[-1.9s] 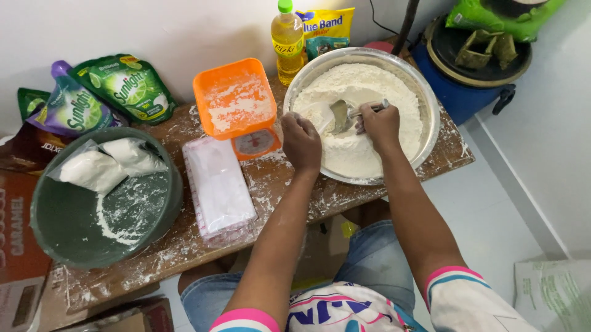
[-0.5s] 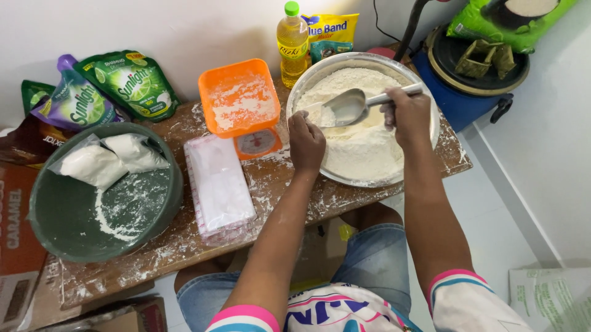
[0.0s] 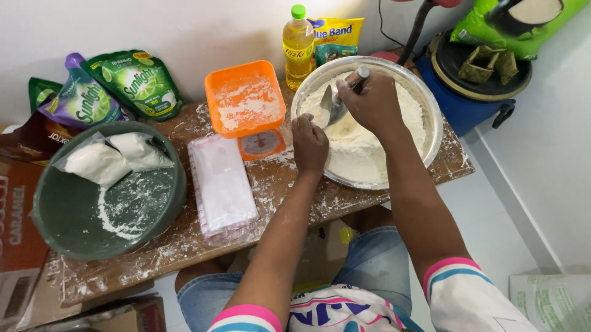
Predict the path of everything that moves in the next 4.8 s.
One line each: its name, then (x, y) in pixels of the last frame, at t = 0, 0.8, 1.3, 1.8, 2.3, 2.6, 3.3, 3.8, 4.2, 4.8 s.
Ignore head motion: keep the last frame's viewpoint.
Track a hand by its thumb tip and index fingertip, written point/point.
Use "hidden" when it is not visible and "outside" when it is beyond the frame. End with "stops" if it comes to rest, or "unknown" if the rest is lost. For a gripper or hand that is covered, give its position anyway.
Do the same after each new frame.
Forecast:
metal flour scoop: (338, 101) (374, 101) (356, 113) (350, 116) (346, 112) (358, 113) stops
clear plastic bag of flour: (318, 117) (322, 117) (321, 118) (322, 119) (323, 116) (317, 115) (337, 101) (340, 65) (315, 64) (247, 73)
left hand: (310, 126)/(313, 118) (310, 127)/(313, 119) (309, 127)/(313, 120) (311, 127)/(312, 119) (312, 130)/(309, 114) (310, 129)/(307, 113) (316, 101)/(313, 107) (313, 50)/(312, 57) (280, 49)/(282, 55) (208, 67)/(214, 73)
right hand: (341, 86)/(352, 100) (384, 89)/(392, 89) (362, 105)/(363, 107) (355, 110)/(354, 110) (349, 105)/(354, 92) (329, 105)/(326, 101) (354, 77)/(356, 82) (366, 47)/(368, 54) (342, 41)/(345, 48) (271, 53)/(278, 58)

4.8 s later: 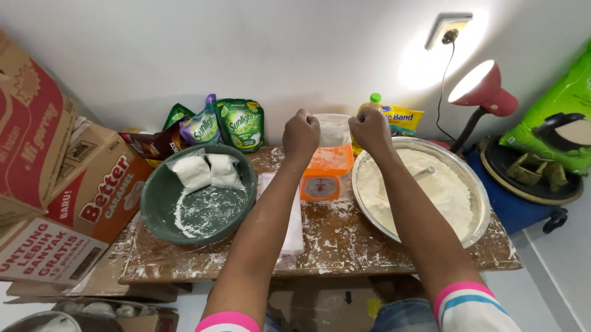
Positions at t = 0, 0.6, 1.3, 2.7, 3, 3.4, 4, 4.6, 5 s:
clear plastic bag of flour: (332, 130) (324, 143) (323, 146) (323, 146) (323, 146) (323, 146) (323, 146) (322, 141) (324, 139)
left hand: (311, 120)/(311, 125) (305, 139)/(304, 140) (306, 158)/(302, 151) (303, 199)/(302, 183) (303, 197)/(301, 182) (300, 195)/(299, 180) (303, 185)/(299, 171) (307, 139)/(301, 129) (307, 136)/(308, 143)
right hand: (353, 120)/(356, 126) (337, 137)/(342, 137) (340, 160)/(343, 147) (357, 198)/(357, 182) (355, 197)/(356, 180) (349, 193)/(351, 176) (353, 183)/(354, 167) (338, 138)/(346, 128) (341, 134)/(341, 130)

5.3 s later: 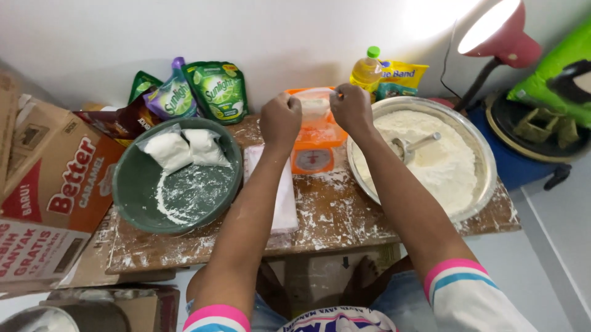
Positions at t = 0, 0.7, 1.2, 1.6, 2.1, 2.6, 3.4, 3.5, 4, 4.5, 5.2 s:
metal flour scoop: (409, 148) (409, 148) (409, 148) (409, 148) (409, 148) (409, 148) (404, 150) (400, 149) (421, 149) (418, 150) (438, 137)
clear plastic bag of flour: (314, 106) (354, 94) (388, 107) (383, 142) (381, 150) (376, 149) (383, 147) stops
left hand: (292, 101)/(293, 112) (329, 87)/(329, 98) (368, 106)/(362, 115) (375, 154)/(368, 159) (371, 152)/(368, 157) (369, 151)/(368, 160) (370, 153)/(370, 149) (370, 153)/(372, 149) (367, 154)/(370, 145) stops
right hand: (335, 96)/(333, 93) (378, 84)/(376, 82) (412, 89)/(410, 85) (400, 122)/(395, 117) (392, 133)/(392, 129) (386, 148)/(384, 142) (411, 145)/(424, 144) (409, 141)/(416, 145) (443, 142)/(441, 154) (447, 148)/(443, 154) (480, 137)/(475, 143)

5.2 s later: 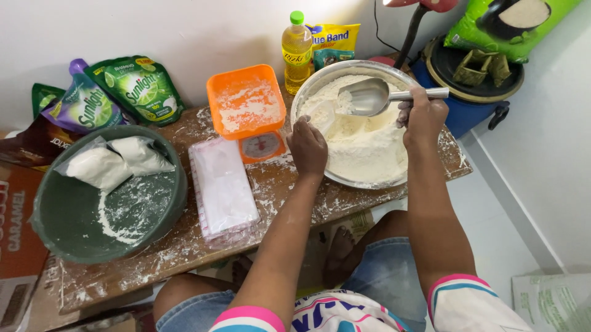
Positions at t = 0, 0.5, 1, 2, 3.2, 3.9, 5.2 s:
metal flour scoop: (379, 97) (352, 106) (339, 104) (346, 121) stops
clear plastic bag of flour: (322, 116) (321, 120) (317, 117) (321, 119) (316, 114) (317, 119) (314, 73)
left hand: (310, 125)/(310, 117) (311, 128)/(311, 119) (308, 128)/(308, 118) (309, 128)/(309, 120) (309, 127)/(308, 119) (316, 133)/(316, 138) (283, 62)/(284, 65)
right hand: (413, 89)/(410, 97) (373, 91)/(372, 104) (348, 83)/(359, 100) (350, 114)/(354, 115) (327, 110)/(331, 95) (326, 100)/(328, 101) (332, 56)/(340, 56)

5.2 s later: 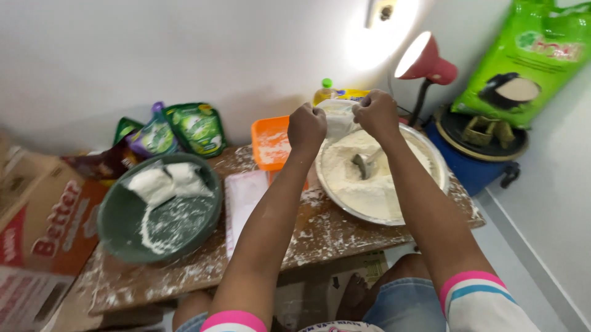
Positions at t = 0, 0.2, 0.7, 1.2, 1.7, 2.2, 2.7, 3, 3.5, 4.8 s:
clear plastic bag of flour: (338, 119) (308, 120) (278, 126) (279, 127) (279, 130) stops
left hand: (315, 109)/(315, 112) (286, 115)/(287, 115) (255, 120)/(257, 123) (255, 122)/(257, 125) (262, 128)/(263, 136) (261, 131)/(257, 130) (260, 133)/(256, 129) (262, 134)/(260, 132) (262, 134)/(261, 134) (264, 133)/(264, 137)
right hand: (352, 108)/(359, 108) (325, 112)/(331, 113) (294, 116)/(300, 117) (297, 118)/(302, 119) (295, 124)/(299, 125) (294, 127)/(301, 121) (292, 127)/(298, 116) (294, 126)/(299, 117) (293, 127)/(298, 118) (298, 126)/(300, 124)

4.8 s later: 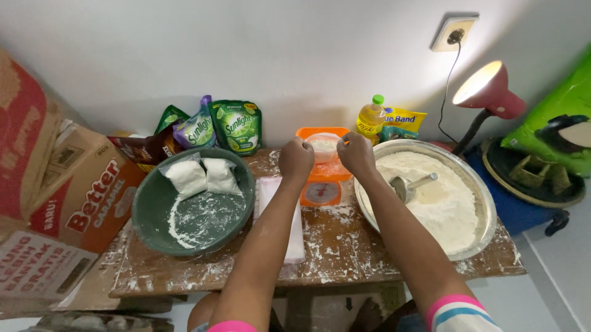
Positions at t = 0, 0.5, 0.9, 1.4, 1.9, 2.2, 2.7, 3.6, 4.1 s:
clear plastic bag of flour: (323, 148) (329, 136) (339, 131) (405, 142) (405, 161) (397, 182) (388, 187) stops
left hand: (307, 145)/(305, 149) (307, 130)/(307, 136) (318, 123)/(315, 129) (382, 131)/(380, 137) (384, 155)/(382, 159) (378, 182)/(375, 187) (375, 198)/(372, 202) (370, 186)/(370, 192) (372, 188)/(371, 192)
right hand: (340, 142)/(341, 139) (345, 129)/(345, 129) (358, 124)/(356, 125) (426, 134)/(424, 134) (424, 150)/(421, 148) (411, 170)/(408, 168) (400, 173)/(397, 172) (391, 187)/(391, 182) (396, 187)/(395, 181)

